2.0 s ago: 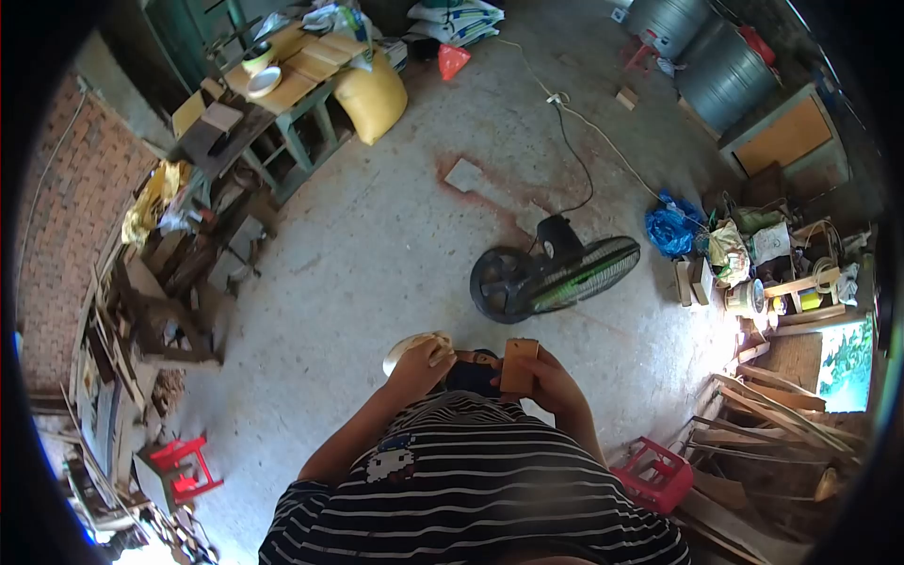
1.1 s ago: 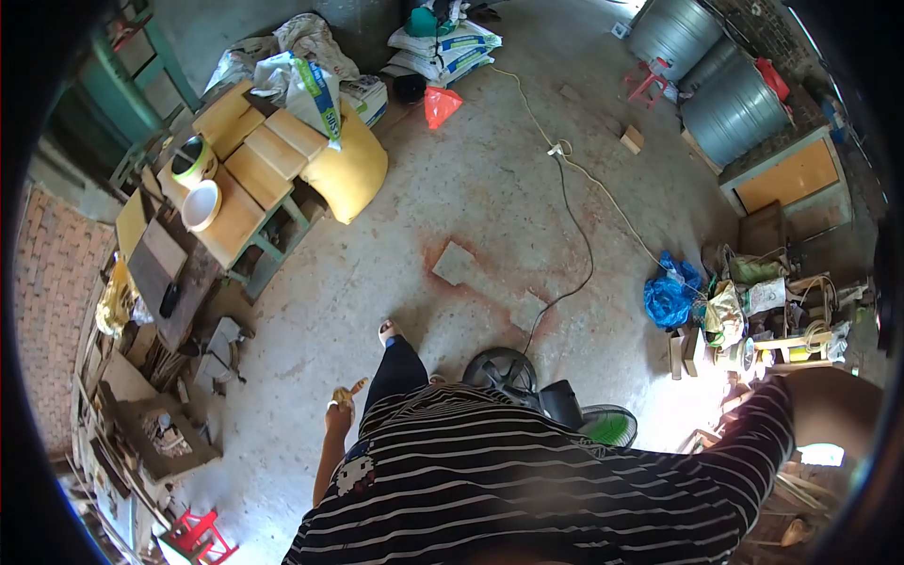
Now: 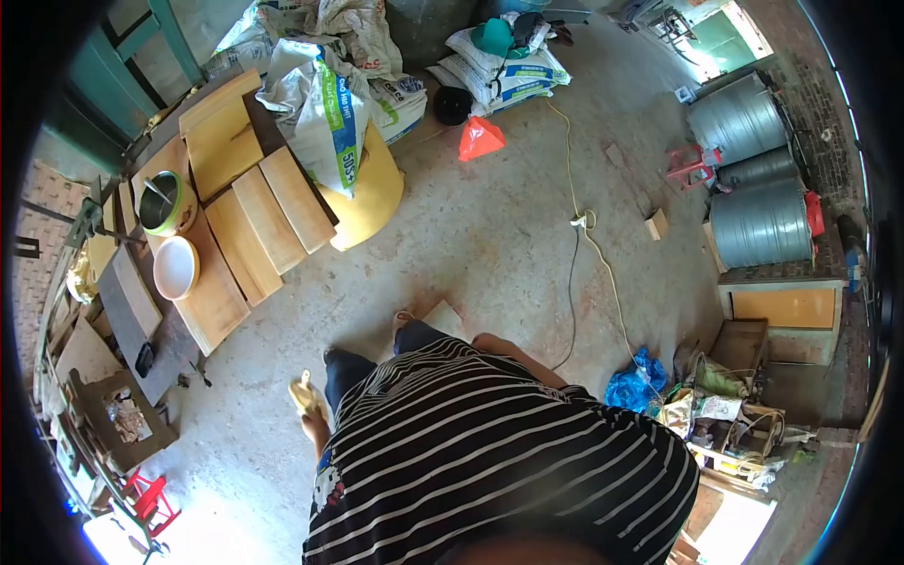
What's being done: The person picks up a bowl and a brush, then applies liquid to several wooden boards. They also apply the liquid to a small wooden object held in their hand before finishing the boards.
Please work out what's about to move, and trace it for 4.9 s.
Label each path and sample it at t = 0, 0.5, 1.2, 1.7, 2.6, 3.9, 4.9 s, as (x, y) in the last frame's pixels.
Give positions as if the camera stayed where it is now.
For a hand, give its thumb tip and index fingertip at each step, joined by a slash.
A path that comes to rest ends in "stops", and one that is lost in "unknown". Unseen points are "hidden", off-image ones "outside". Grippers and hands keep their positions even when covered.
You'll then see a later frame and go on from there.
cut-open white plastic jug with handle: (302, 397) (301, 405) (278, 409) (260, 418) (260, 390) (261, 401) (277, 400)
yellow-handled paintbrush: (305, 384) (304, 382) (279, 386) (252, 391) (254, 369) (255, 379) (280, 381)
white plastic bowl: (177, 268) (177, 268) (177, 268) (177, 268) (210, 288) (205, 267) (424, 361)
green-rimmed pot with spoon: (167, 203) (167, 203) (167, 203) (167, 203) (167, 203) (173, 222) (468, 295)
left hand: (314, 400)/(310, 410) (299, 400)/(294, 407) (270, 399)/(268, 406) (248, 408)/(240, 413) (254, 391)/(252, 384) (255, 402)/(254, 394) (276, 398)/(276, 393)
right hand: (464, 348)/(472, 347) (444, 311)/(448, 312) (395, 349)/(401, 348) (323, 268)/(322, 261) (208, 260)/(209, 242) (195, 248)/(189, 232) (459, 340)/(474, 323)

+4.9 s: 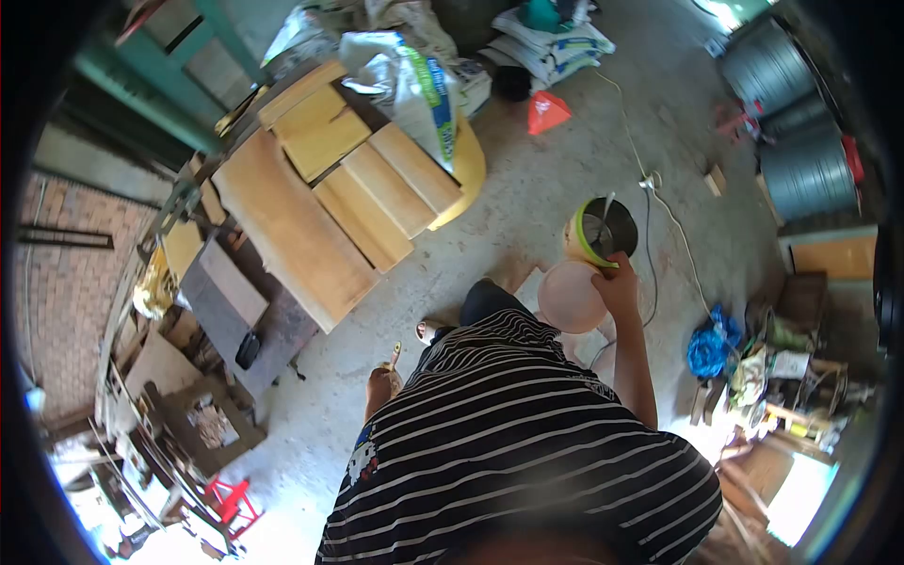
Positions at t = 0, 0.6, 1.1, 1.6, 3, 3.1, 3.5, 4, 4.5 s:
cut-open white plastic jug with handle: (391, 377) (457, 309) (572, 259) (659, 200) (759, 191) (760, 188) (765, 182) (767, 174) (777, 165)
yellow-handled paintbrush: (394, 357) (474, 286) (589, 256) (670, 203) (760, 184) (760, 181) (761, 170) (762, 167) (774, 162)
white plastic bowl: (572, 297) (663, 362) (704, 340) (749, 320) (806, 217) (806, 212) (804, 185) (783, 144) (768, 131)
green-rimmed pot with spoon: (602, 233) (698, 331) (726, 327) (765, 322) (809, 214) (807, 208) (801, 177) (775, 133) (760, 120)
left hand: (391, 375)/(390, 371) (462, 293)/(464, 290) (578, 249)/(577, 250) (667, 198)/(665, 199) (759, 185)/(759, 186) (759, 182)/(759, 183) (763, 175)/(761, 174) (766, 171)/(765, 172) (781, 168)/(780, 169)
right hand: (597, 276)/(607, 260) (676, 355)/(685, 351) (712, 341)/(717, 342) (755, 327)/(758, 331) (807, 221)/(807, 222) (806, 215)/(806, 216) (802, 186)/(802, 185) (778, 142)/(778, 139) (764, 128)/(763, 126)

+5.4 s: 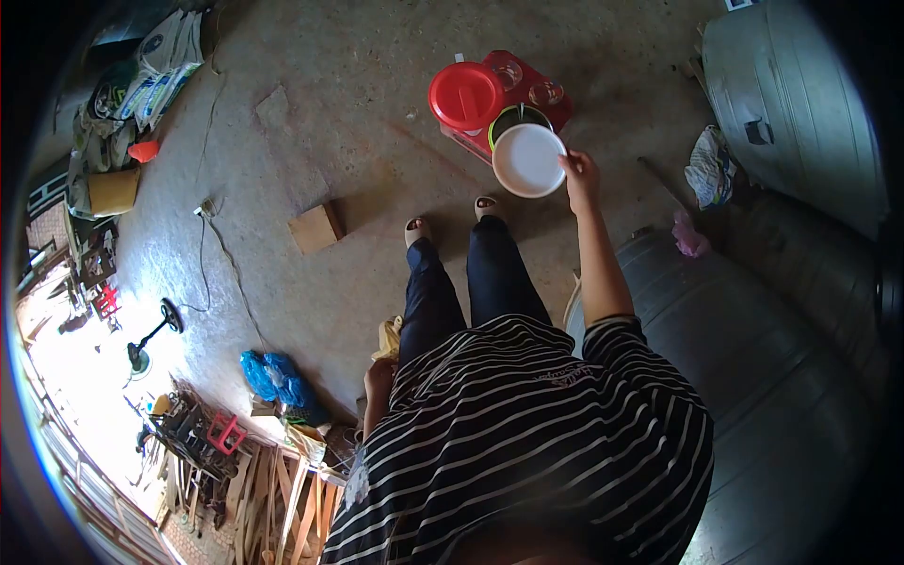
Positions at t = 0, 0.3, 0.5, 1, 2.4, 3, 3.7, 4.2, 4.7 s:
cut-open white plastic jug with handle: (387, 343) (390, 344) (389, 352) (368, 379) (141, 364) (90, 307) (75, 295) (68, 272) (64, 266)
yellow-handled paintbrush: (393, 329) (395, 331) (396, 336) (370, 363) (136, 357) (88, 295) (70, 294) (64, 270) (62, 263)
white plastic bowl: (530, 161) (530, 139) (530, 139) (530, 137) hidden hidden hidden hidden hidden
left hand: (387, 366)/(393, 362) (390, 368)/(396, 366) (391, 372)/(399, 368) (375, 390)/(367, 380) (140, 362)/(140, 363) (91, 307)/(89, 305) (78, 296)/(75, 297) (70, 277)/(69, 279) (65, 271)/(64, 271)
right hand: (559, 156)/(563, 153) (557, 130)/(563, 126) (565, 134)/(569, 132) (490, 219)/(490, 219) (147, 349)/(147, 345) (87, 296)/(90, 295) (70, 296)/(72, 294) (63, 271)/(65, 269) (61, 262)/(62, 260)

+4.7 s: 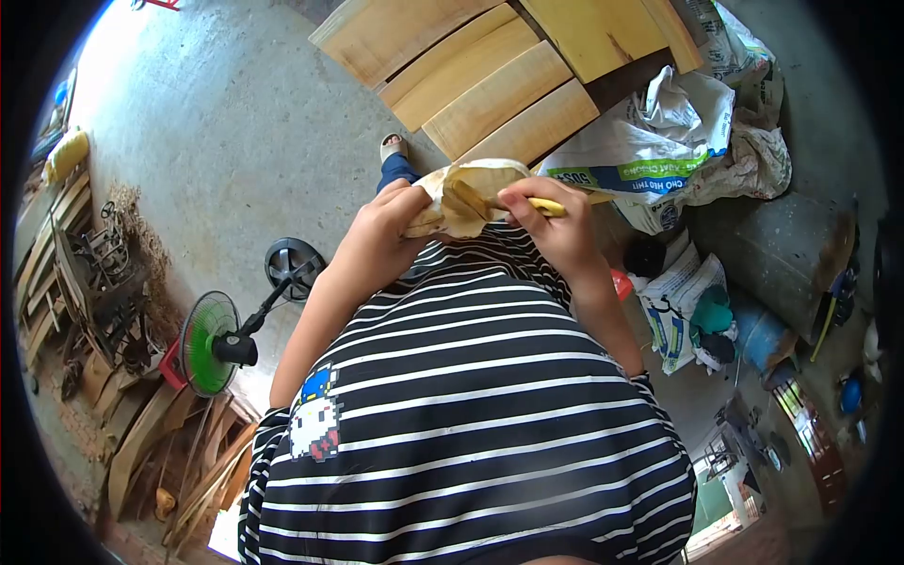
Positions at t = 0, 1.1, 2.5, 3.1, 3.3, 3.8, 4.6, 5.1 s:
cut-open white plastic jug with handle: (463, 198) (384, 187) (319, 192) (325, 189) (329, 190) (347, 185) (348, 163) (358, 161)
yellow-handled paintbrush: (497, 203) (513, 105) (396, 118) (443, 141) (479, 170) (574, 137) (621, 116) (586, 75)
left hand: (432, 235)/(427, 210) (370, 223)/(376, 205) (326, 221)/(316, 201) (328, 220)/(318, 197) (330, 222)/(320, 199) (345, 220)/(336, 197) (354, 196)/(350, 178) (361, 198)/(356, 177)
right hand: (513, 197)/(512, 195) (521, 102)/(529, 107) (406, 104)/(413, 112) (467, 135)/(465, 141) (509, 140)/(508, 151) (617, 110)/(603, 121) (630, 127)/(625, 140) (595, 75)/(602, 87)

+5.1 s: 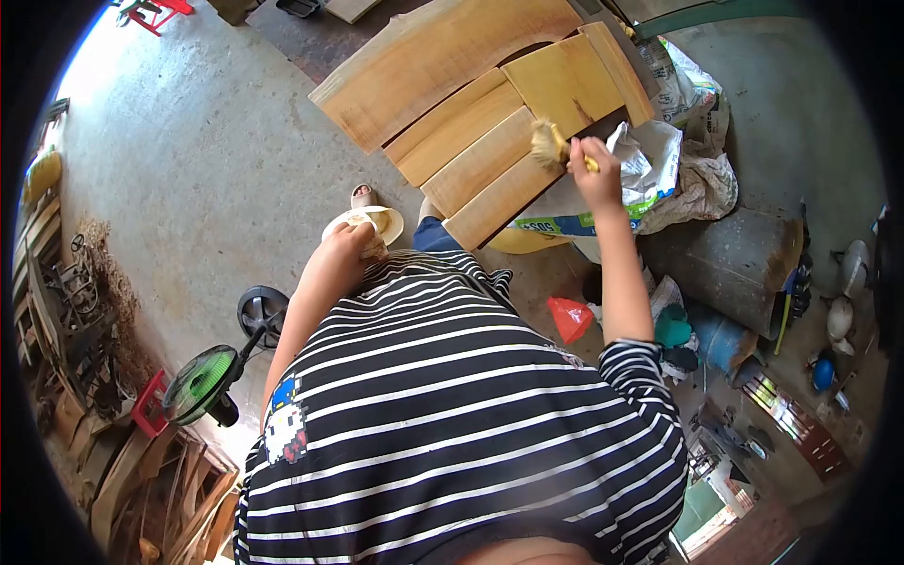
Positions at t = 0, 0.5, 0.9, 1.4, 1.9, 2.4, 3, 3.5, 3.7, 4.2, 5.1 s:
cut-open white plastic jug with handle: (367, 226) (331, 232) (291, 220) (233, 206) (232, 162) (306, 111) (320, 76) (332, 64) (334, 64) (336, 67) (342, 69)
yellow-handled paintbrush: (559, 148) (446, 119) (406, 78) (425, 21) (245, 126) (331, 112) (387, 55) (451, 27) outside (435, 58) (631, 122)
left hand: (371, 260)/(366, 240) (340, 258)/(326, 239) (303, 242)/(291, 226) (246, 222)/(236, 210) (223, 190)/(217, 178) (298, 160)/(281, 144) (339, 94)/(326, 81) (338, 89)/(325, 77) (339, 89)/(318, 85) stops
right hand: (567, 149)/(572, 158) (470, 91)/(474, 106) (406, 63)/(419, 70) (420, 22)/(430, 25) (267, 119)/(272, 121) (315, 101)/(329, 107) (457, 33)/(432, 54) (482, 4)/(488, 7) outside (456, 57)/(458, 61) (660, 93)/(660, 95)

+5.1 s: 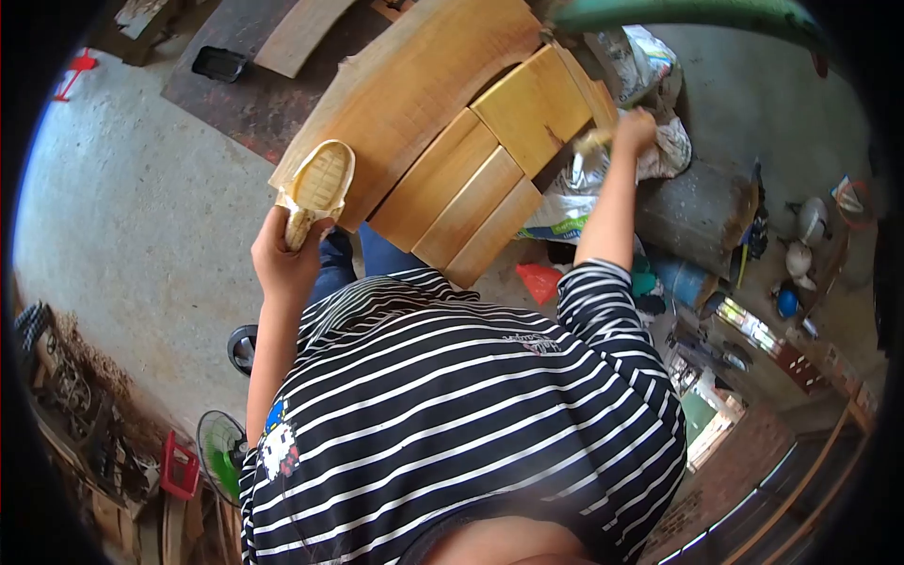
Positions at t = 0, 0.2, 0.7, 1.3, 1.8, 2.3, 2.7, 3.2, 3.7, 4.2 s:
cut-open white plastic jug with handle: (319, 185) (321, 185) (320, 188) (336, 200) (341, 202) (340, 201) (336, 199) (342, 197) (355, 176) (350, 167)
yellow-handled paintbrush: (600, 138) (556, 112) (580, 180) (413, 181) (389, 193) (388, 185) (371, 194) (408, 174) (596, 59) (645, 138)
left hand: (326, 218)/(303, 221) (324, 215)/(300, 223) (325, 215)/(301, 220) (349, 231)/(325, 219) (359, 226)/(327, 215) (357, 224)/(327, 209) (356, 222)/(328, 205) (353, 219)/(325, 211) (352, 212)/(315, 216) (346, 215)/(310, 216)
right hand: (631, 110)/(630, 109) (581, 69)/(574, 72) (602, 157)/(591, 169) (507, 186)/(478, 192) (413, 155)/(391, 182) (387, 166)/(383, 182) (368, 184)/(373, 192) (473, 148)/(455, 155) (644, 79)/(632, 77) (660, 131)/(660, 125)

